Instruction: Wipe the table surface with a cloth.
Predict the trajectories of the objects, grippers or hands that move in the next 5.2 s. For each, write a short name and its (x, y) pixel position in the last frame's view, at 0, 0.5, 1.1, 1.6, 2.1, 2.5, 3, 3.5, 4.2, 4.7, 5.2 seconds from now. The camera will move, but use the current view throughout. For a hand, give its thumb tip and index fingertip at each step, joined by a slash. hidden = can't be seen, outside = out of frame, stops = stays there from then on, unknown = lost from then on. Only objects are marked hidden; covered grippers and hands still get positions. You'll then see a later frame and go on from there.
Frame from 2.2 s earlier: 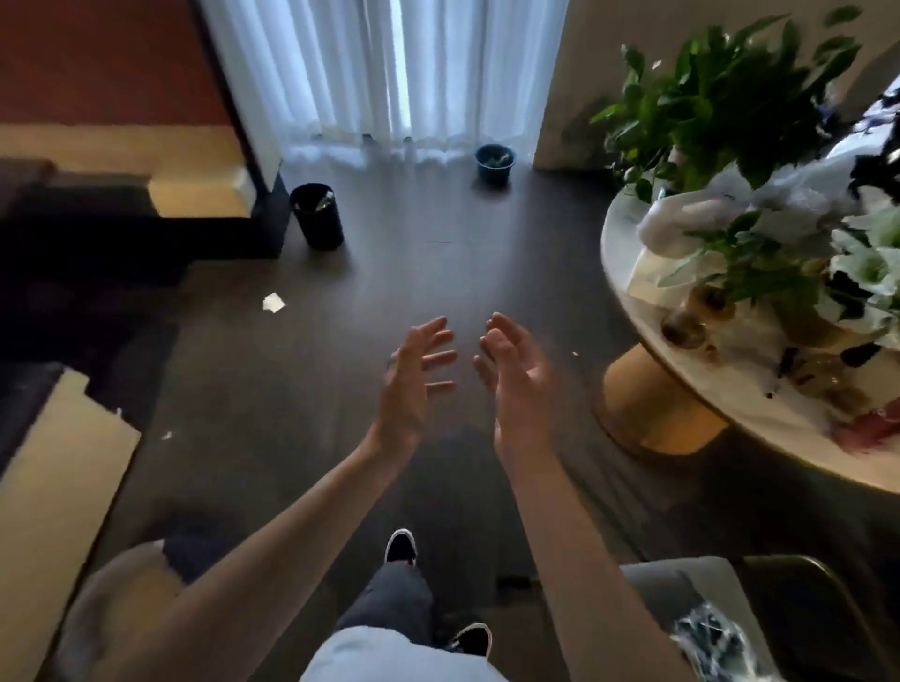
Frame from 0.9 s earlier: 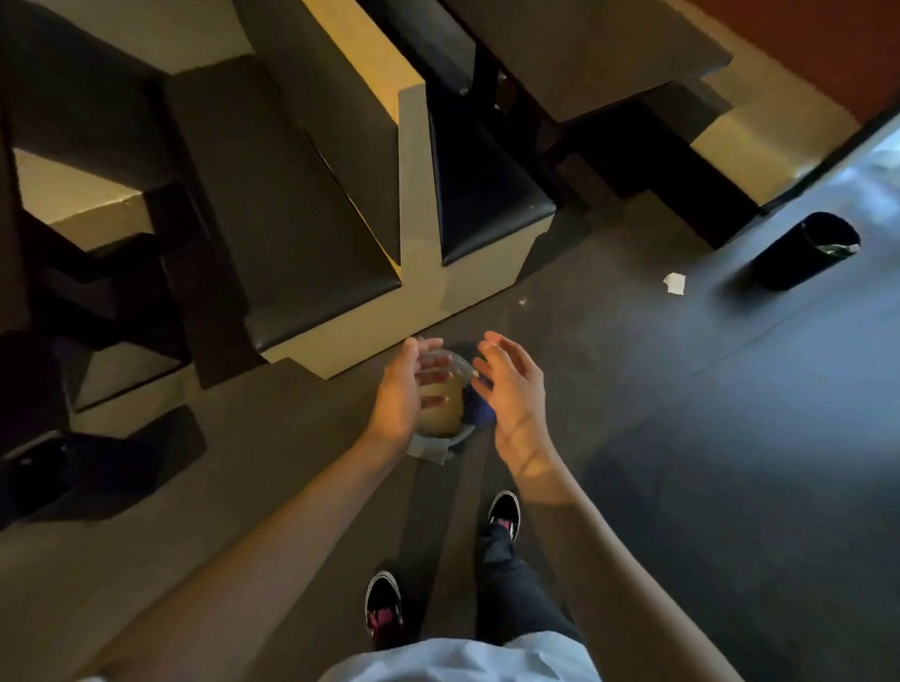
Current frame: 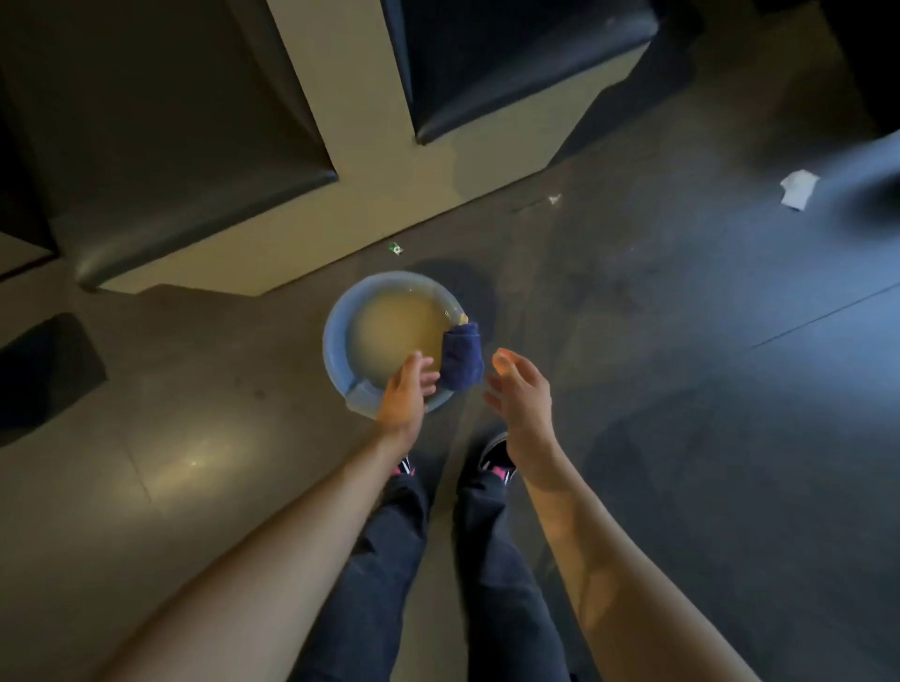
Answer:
dark blue cloth: (461, 356) (461, 356) (466, 361) (440, 344) (47, 457) hidden hidden hidden hidden hidden hidden
left hand: (412, 357)/(434, 365) (427, 358)/(433, 360) (442, 344)/(450, 355) (420, 330)/(421, 336) outside unknown
right hand: (495, 358)/(491, 355) (473, 361)/(479, 357) (475, 357)/(476, 368) (447, 333)/(442, 327) (11, 421)/(7, 401) unknown

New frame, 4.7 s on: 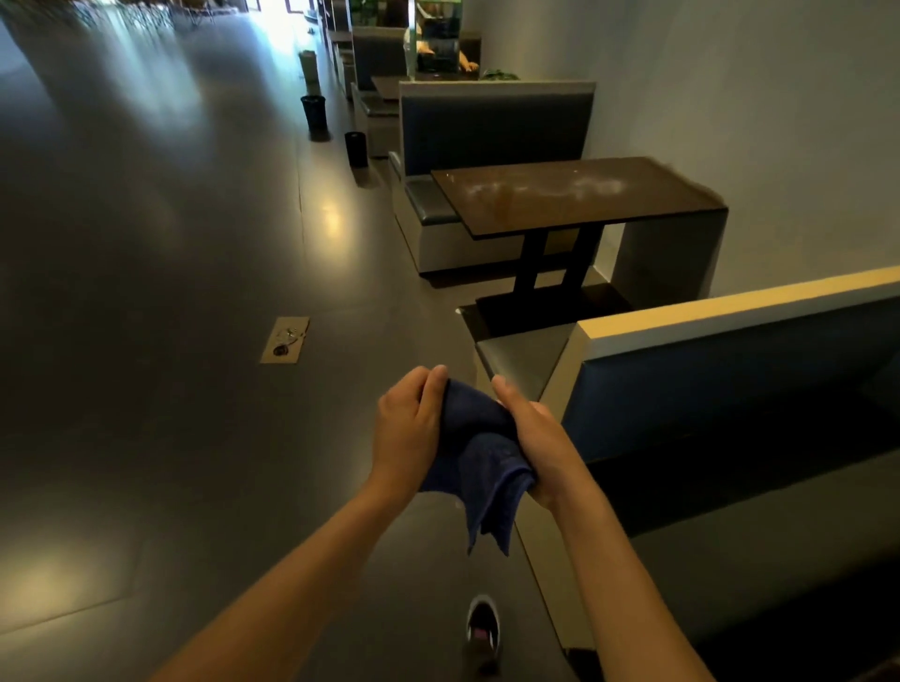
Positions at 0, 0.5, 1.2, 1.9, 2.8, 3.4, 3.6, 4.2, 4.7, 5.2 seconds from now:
dark blue cloth: (475, 453) (450, 242) (434, 157) (486, 131) (534, 130) (597, 141) (623, 141) (649, 144) (657, 150) (641, 154)
left hand: (443, 365)/(445, 407) (440, 193)/(445, 217) (427, 127)/(433, 130) (476, 113)/(480, 115) (521, 116)/(524, 120) (583, 130)/(588, 136) (608, 132)/(612, 137) (636, 134)/(640, 135) (645, 143)/(647, 141) (633, 150)/(623, 146)
right hand: (488, 381)/(469, 414) (471, 226)/(460, 231) (454, 146)/(456, 152) (500, 129)/(500, 123) (545, 125)/(542, 121) (607, 133)/(604, 132) (631, 132)/(630, 132) (657, 139)/(655, 143) (664, 145)/(665, 148) (650, 151)/(651, 146)

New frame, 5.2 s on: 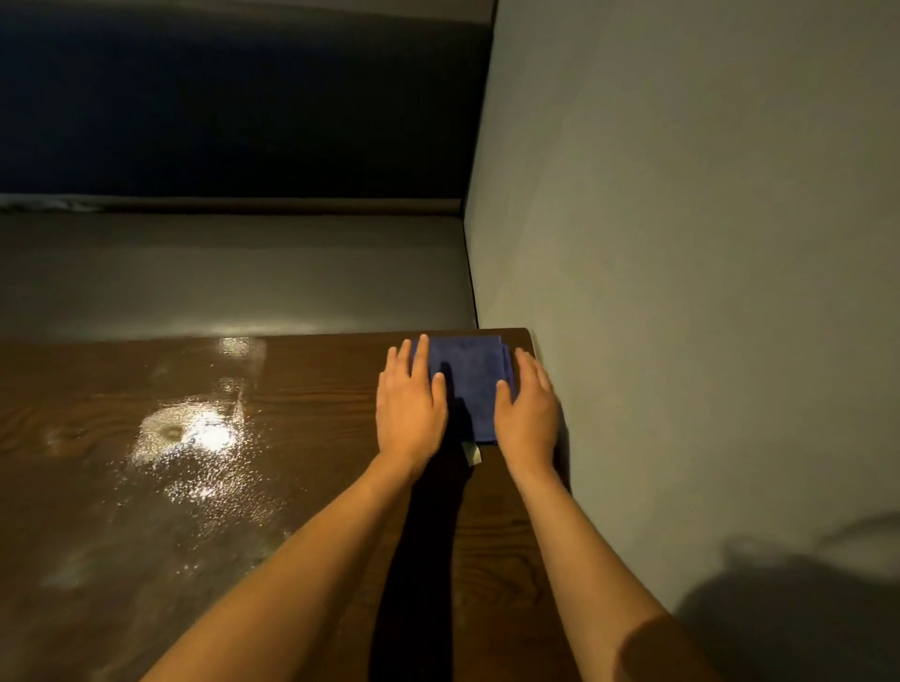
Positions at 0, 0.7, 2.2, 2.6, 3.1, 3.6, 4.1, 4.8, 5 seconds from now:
dark blue cloth: (465, 387) (485, 371) (498, 399) (511, 499) outside outside outside (433, 475) (433, 421)
left hand: (436, 370)/(417, 334) (483, 359)/(481, 325) (492, 388)/(495, 352) (510, 489)/(518, 444) outside/(571, 636) outside outside (428, 466)/(438, 422) (432, 412)/(438, 372)
right hand: (503, 381)/(523, 349) (493, 375)/(512, 344) (500, 406)/(523, 374) (516, 510)/(547, 472) outside outside outside (439, 476)/(460, 437) (441, 419)/(459, 383)

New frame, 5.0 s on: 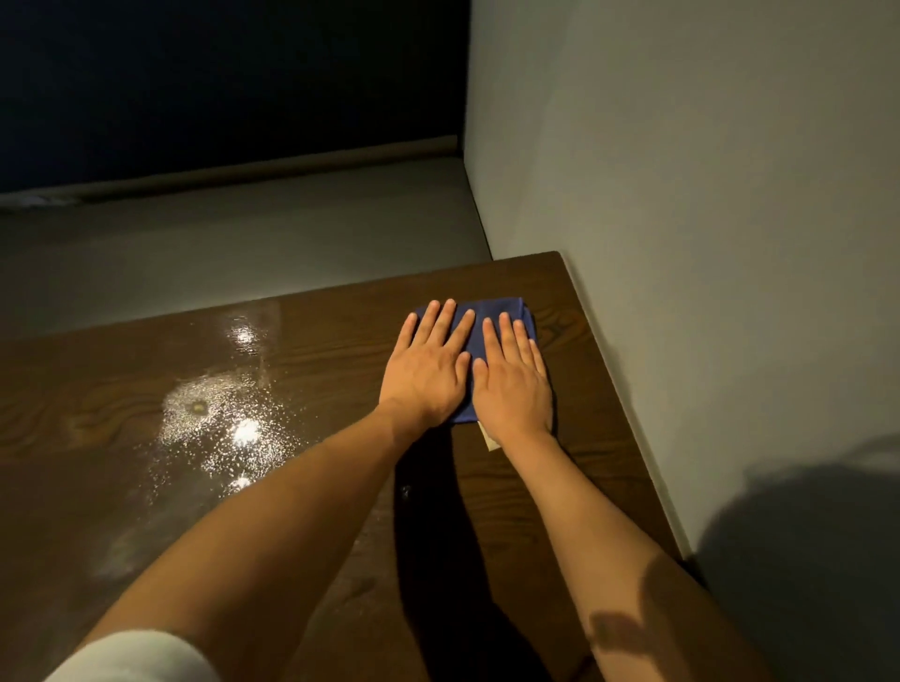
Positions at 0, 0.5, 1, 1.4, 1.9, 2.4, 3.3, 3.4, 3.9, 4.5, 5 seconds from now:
dark blue cloth: (470, 359) (354, 316) (221, 349) (126, 394) (178, 440) (381, 405) (312, 532) (268, 548) (19, 628) (148, 641) (371, 596)
left hand: (468, 348)/(467, 305) (347, 306)/(340, 270) (206, 339)/(198, 300) (107, 387)/(103, 346) (163, 435)/(153, 386) (373, 401)/(373, 354) (295, 526)/(314, 466) (249, 541)/(269, 480) outside/(22, 554) (139, 631)/(171, 551) (371, 591)/(400, 522)
right hand: (478, 355)/(491, 314) (358, 304)/(363, 265) (219, 337)/(224, 295) (125, 386)/(130, 338) (182, 438)/(192, 386) (388, 406)/(405, 359) (318, 533)/(345, 477) (269, 551)/(299, 491) (26, 625)/(54, 553) (159, 653)/(188, 580) (375, 612)/(404, 553)

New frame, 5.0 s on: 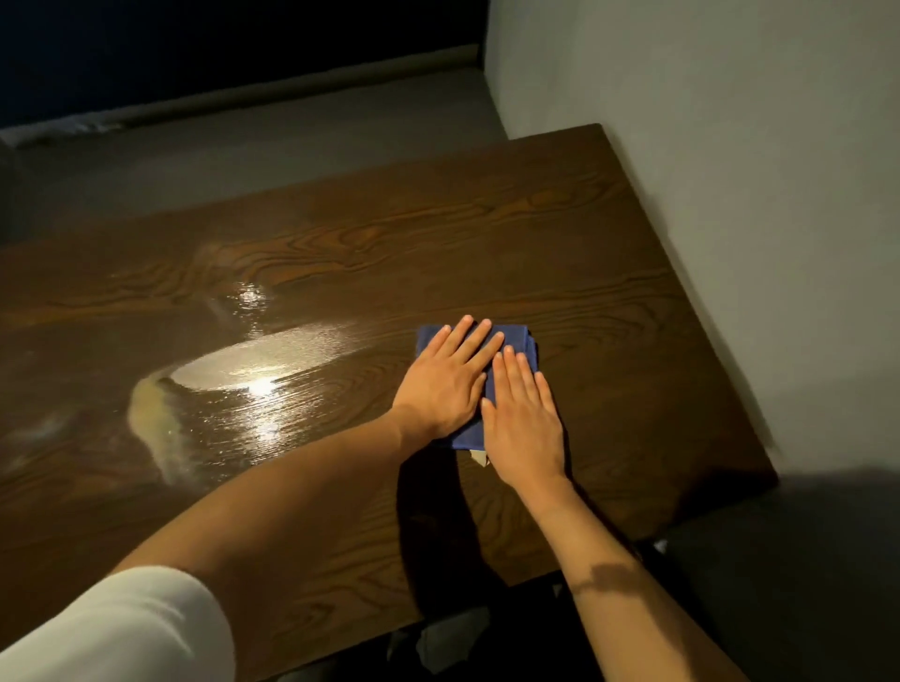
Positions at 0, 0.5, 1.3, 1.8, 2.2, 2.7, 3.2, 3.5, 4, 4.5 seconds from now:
dark blue cloth: (481, 385) (521, 449) (530, 488) (638, 425) (552, 490) (360, 525) (370, 426) (369, 355) (275, 253) (195, 257)
left hand: (487, 372)/(496, 334) (529, 439)/(555, 400) (542, 484)/(568, 442) (650, 419)/(675, 387) (565, 483)/(595, 446) (365, 519)/(400, 478) (372, 415)/(400, 375) (369, 343)/(391, 303) (264, 238)/(282, 208) (190, 244)/(190, 208)
right hand: (484, 399)/(504, 354) (528, 466)/(554, 424) (543, 505)/(571, 469) (659, 445)/(682, 416) (566, 516)/(601, 479) (359, 543)/(412, 516) (373, 437)/(418, 402) (377, 367)/(414, 331) (286, 255)/(303, 214) (203, 253)/(213, 212)

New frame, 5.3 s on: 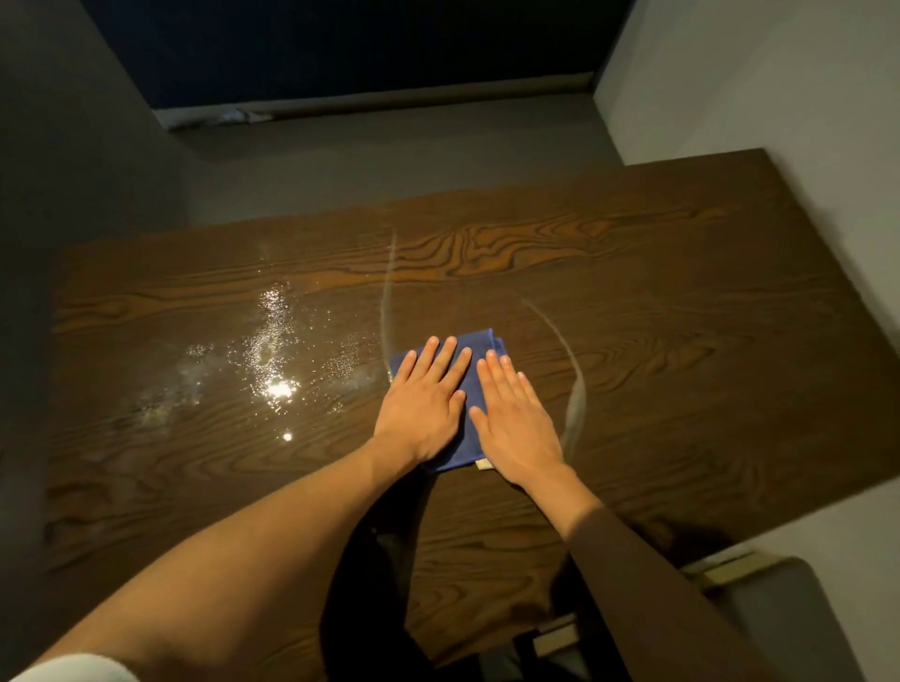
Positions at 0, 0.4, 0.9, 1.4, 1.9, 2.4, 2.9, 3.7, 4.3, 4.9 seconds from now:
dark blue cloth: (457, 401) (477, 405) (527, 317) (524, 419) (370, 484) (369, 403) (361, 306) (269, 264) (250, 362) (306, 562)
left hand: (463, 387)/(463, 345) (482, 395)/(479, 355) (529, 309)/(534, 272) (534, 410)/(552, 372) (374, 473)/(402, 432) (364, 393)/(391, 358) (361, 293)/(379, 261) (266, 250)/(289, 221) (250, 351)/(279, 315) (306, 562)/(353, 531)
right hand: (472, 402)/(483, 357) (497, 406)/(504, 361) (544, 322)/(554, 283) (540, 433)/(568, 393) (375, 497)/(418, 458) (376, 416)/(414, 379) (373, 314)/(402, 280) (276, 267)/(307, 237) (257, 373)/(296, 339) (310, 587)/(364, 567)

